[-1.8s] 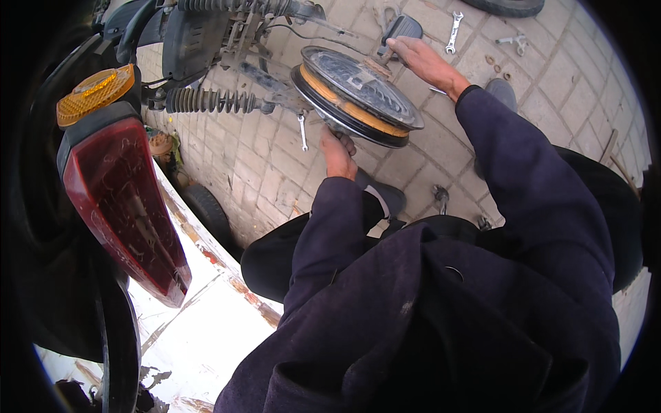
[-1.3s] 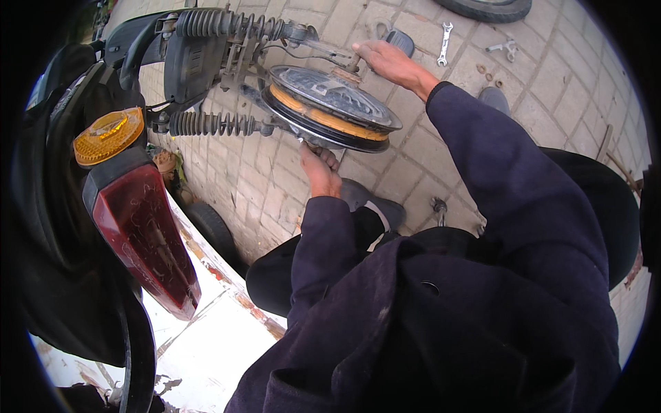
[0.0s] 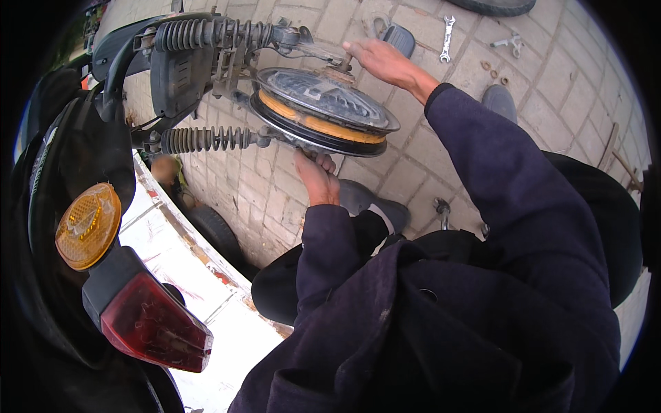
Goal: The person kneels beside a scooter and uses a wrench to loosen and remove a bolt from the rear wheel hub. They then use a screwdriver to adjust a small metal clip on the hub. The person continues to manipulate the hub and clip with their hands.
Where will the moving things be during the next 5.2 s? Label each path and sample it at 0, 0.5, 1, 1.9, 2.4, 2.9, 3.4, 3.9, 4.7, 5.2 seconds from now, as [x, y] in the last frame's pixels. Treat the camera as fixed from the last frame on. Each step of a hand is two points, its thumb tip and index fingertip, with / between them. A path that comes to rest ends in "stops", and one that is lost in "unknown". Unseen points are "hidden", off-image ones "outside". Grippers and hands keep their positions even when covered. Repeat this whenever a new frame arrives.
scooter wheel hub with orange rim band: [324, 110] [322, 108] [322, 107] [321, 89] [327, 80] [326, 77] [364, 78] [320, 94] [308, 104] [306, 102]
left hand: [298, 147]/[310, 154] [299, 145]/[311, 153] [298, 144]/[313, 150] [307, 127]/[319, 130] [313, 116]/[329, 112] [312, 113]/[325, 106] [312, 109]/[327, 103] [273, 150]/[282, 143] [274, 103]/[272, 113] [272, 100]/[265, 110]
right hand: [343, 45]/[356, 58] [334, 43]/[347, 52] [334, 39]/[348, 57] [340, 127]/[345, 83] [337, 122]/[357, 90] [337, 114]/[349, 77] [402, 82]/[414, 99] [373, 92]/[365, 103] [360, 96]/[349, 106] [361, 95]/[348, 100]

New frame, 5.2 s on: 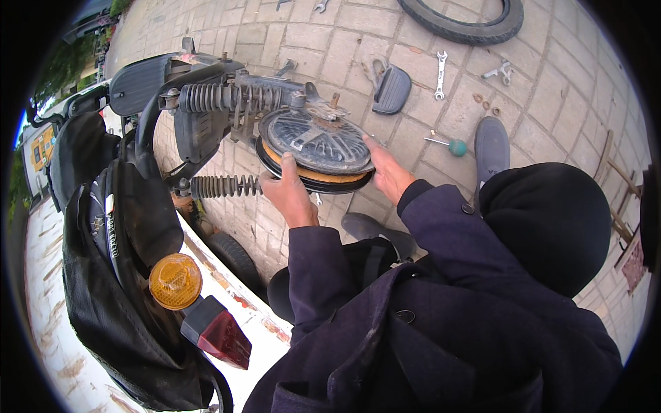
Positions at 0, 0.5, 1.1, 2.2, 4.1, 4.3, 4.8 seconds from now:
small metal axle clip: hidden hidden hidden outside [329, 86] [328, 94] [325, 92]
left hand: [287, 154]/[281, 160] [285, 153]/[281, 159] [284, 140]/[278, 155] [269, 148]/[279, 147] [267, 157]/[280, 159] stops
right hand: [365, 136]/[353, 141] [363, 133]/[353, 142] [367, 127]/[347, 135] outside [339, 84]/[342, 83] [336, 93]/[337, 90] [335, 90]/[337, 89]

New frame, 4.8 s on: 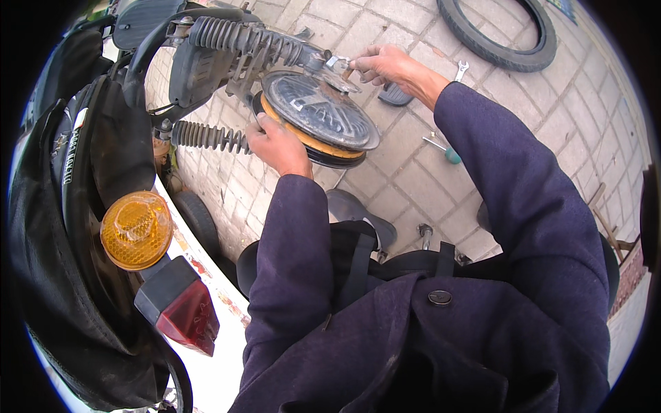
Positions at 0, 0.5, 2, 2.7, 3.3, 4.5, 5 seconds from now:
small metal axle clip: [339, 64] [337, 64] [338, 65] [331, 58] [329, 58] stops
right hand: [350, 65]/[351, 65] [349, 63]/[350, 65] [347, 68]/[348, 64] [340, 61]/[350, 62] [331, 57]/[341, 63] [336, 69]/[339, 78] [327, 68]/[338, 66]

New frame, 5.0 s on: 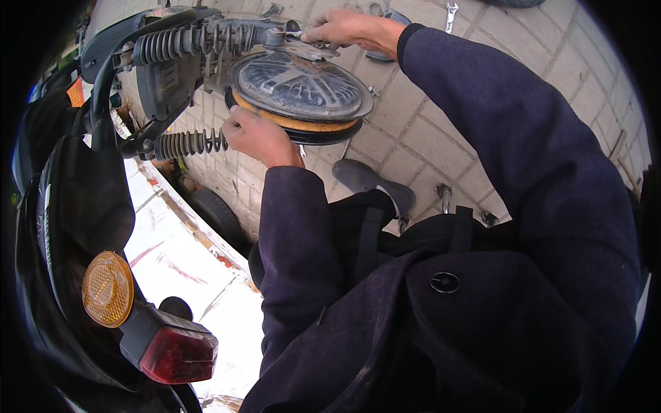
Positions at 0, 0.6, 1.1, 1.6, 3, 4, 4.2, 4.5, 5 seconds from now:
left hand: [232, 108]/[250, 108] [232, 107]/[248, 106] [230, 107]/[248, 105] [234, 110]/[250, 110] [237, 110]/[255, 123] [234, 111]/[255, 111] stops
right hand: [299, 39]/[312, 34] [304, 41]/[312, 41] [303, 46]/[313, 43] [314, 43]/[317, 38] [307, 43]/[317, 45] [310, 43]/[324, 46] [309, 38]/[329, 42] [309, 38]/[324, 45] [312, 35]/[323, 41]

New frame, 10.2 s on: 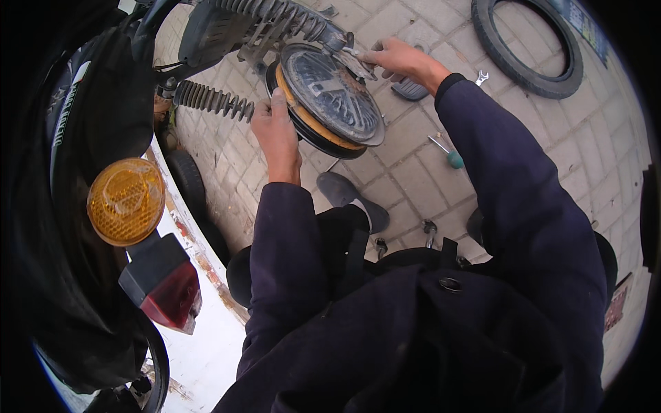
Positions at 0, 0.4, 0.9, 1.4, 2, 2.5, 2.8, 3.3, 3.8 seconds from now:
left hand: [275, 88]/[286, 102] [272, 125]/[284, 128] [316, 135]/[341, 136] [352, 119]/[373, 110] [357, 129]/[372, 126] [357, 129]/[378, 124] [326, 145]/[354, 149] [358, 140]/[330, 134] [359, 141]/[320, 127]

